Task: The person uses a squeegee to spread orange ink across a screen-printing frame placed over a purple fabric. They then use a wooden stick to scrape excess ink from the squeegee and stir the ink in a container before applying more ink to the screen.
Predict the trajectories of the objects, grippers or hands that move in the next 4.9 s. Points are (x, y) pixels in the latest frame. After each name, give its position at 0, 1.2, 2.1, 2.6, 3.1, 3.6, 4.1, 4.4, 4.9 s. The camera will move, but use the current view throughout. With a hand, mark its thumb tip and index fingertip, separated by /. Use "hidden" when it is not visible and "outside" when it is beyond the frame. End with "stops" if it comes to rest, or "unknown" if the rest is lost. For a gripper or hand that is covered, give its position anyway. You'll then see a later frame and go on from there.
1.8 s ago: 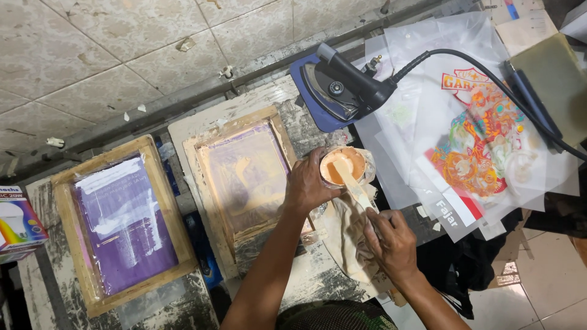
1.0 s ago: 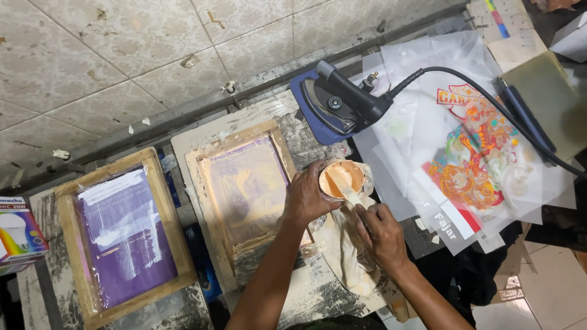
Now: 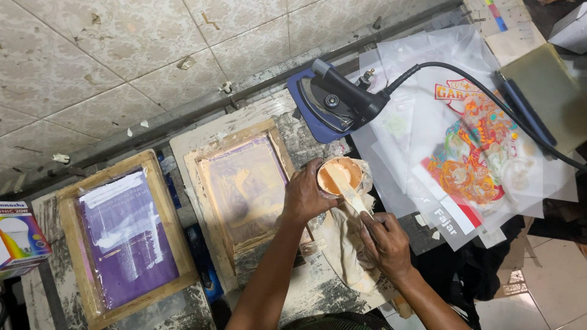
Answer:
cream-colored ink spatula stick: (351, 196) (355, 193) (352, 199) (359, 202) (360, 192) (355, 198) (354, 199) (355, 199) (363, 200)
left hand: (345, 200)/(320, 159) (340, 205)/(322, 161) (347, 203)/(321, 161) (347, 204)/(322, 161) (334, 205)/(325, 162) (335, 205)/(326, 163) (349, 208)/(325, 163) (347, 209)/(325, 162) (336, 207)/(327, 164)
right hand: (362, 227)/(363, 214) (363, 210)/(359, 203) (363, 227)/(365, 213) (379, 235)/(377, 220) (368, 207)/(365, 199) (366, 221)/(363, 213) (367, 226)/(368, 214) (368, 228)/(368, 214) (374, 219)/(374, 213)

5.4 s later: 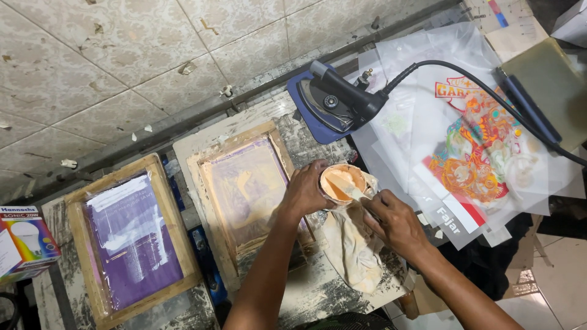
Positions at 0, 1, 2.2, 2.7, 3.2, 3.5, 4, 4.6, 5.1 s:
right hand: (363, 214)/(364, 208) (370, 226)/(366, 216) (368, 221)/(364, 212) (373, 225)/(367, 216) (375, 219)/(372, 212) (363, 210)/(363, 204) (371, 219)/(365, 210) (375, 224)/(370, 215) (381, 215)/(377, 209)

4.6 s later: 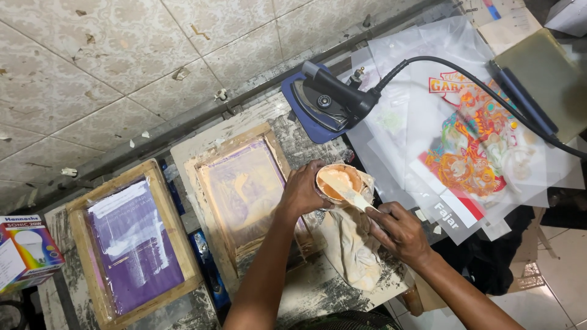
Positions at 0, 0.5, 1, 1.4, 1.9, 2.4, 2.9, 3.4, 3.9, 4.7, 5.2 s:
cream-colored ink spatula stick: (353, 198) (359, 196) (354, 192) (354, 198) (355, 200) (360, 197) (354, 198) (353, 200) (354, 197) (374, 217) (291, 210)
left hand: (331, 207)/(323, 166) (328, 208)/(324, 166) (327, 207)/(325, 165) (328, 206)/(325, 166) (329, 209)/(325, 167) (336, 208)/(326, 170) (336, 208)/(328, 172) (335, 207)/(328, 171) (344, 206)/(324, 167) (340, 219)/(312, 159) (231, 268)/(214, 252)
right hand: (370, 221)/(365, 213) (376, 212)/(372, 206) (363, 208)/(360, 203) (368, 220)/(363, 211) (372, 225)/(367, 217) (368, 214)/(366, 207) (362, 218)/(361, 211) (362, 221)/(361, 213) (363, 227)/(366, 215) (403, 246)/(399, 235) (311, 233)/(309, 213)

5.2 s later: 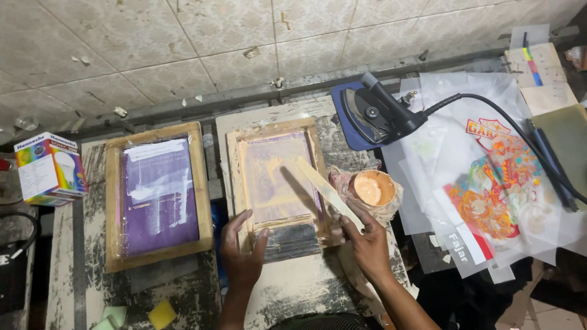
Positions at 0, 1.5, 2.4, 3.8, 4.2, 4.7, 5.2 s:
cream-colored ink spatula stick: (330, 195) (305, 187) (328, 195) (398, 200) (389, 197) (381, 194) (378, 197)
left hand: (264, 232)/(251, 214) (244, 255)/(236, 238) (246, 253)/(237, 238) (361, 210)/(357, 152) (365, 207)/(363, 156) (378, 207)/(356, 169) (368, 204)/(357, 176)
right hand: (345, 220)/(346, 203) (330, 214)/(316, 194) (344, 212)/(336, 208) (402, 211)/(401, 200) (394, 219)/(390, 199) (383, 218)/(382, 201) (375, 206)/(378, 202)

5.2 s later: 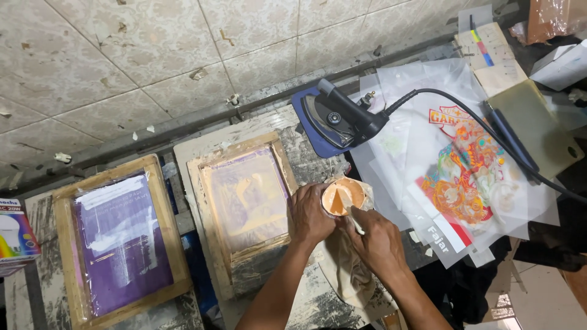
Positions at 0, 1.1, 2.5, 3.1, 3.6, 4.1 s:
right hand: (347, 221)/(350, 214) (346, 238)/(349, 218) (350, 224)/(349, 212) (352, 235)/(352, 216) (357, 235)/(357, 221) (352, 221)/(346, 211)

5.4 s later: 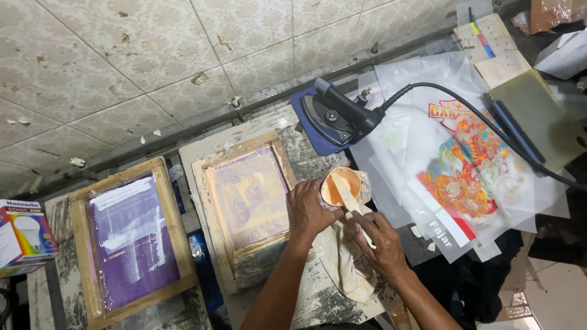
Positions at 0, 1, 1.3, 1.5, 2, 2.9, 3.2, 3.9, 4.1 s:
cream-colored ink spatula stick: (352, 206) (352, 203) (348, 203) (348, 203) (349, 206) (355, 207) (357, 207) (353, 212) (337, 217)
left hand: (344, 209)/(323, 178) (346, 208)/(326, 182) (332, 200)/(325, 184) (328, 205)/(325, 187) (347, 203)/(325, 187) (349, 207)/(324, 187) (352, 206)/(325, 188) (339, 210)/(322, 182) (356, 225)/(313, 177)
right hand: (358, 230)/(354, 213) (352, 217)/(352, 211) (346, 215)/(346, 207) (344, 224)/(347, 206) (347, 227)/(350, 210) (351, 230)/(357, 211) (355, 229)/(359, 211) (355, 241)/(359, 222) (348, 245)/(350, 233)

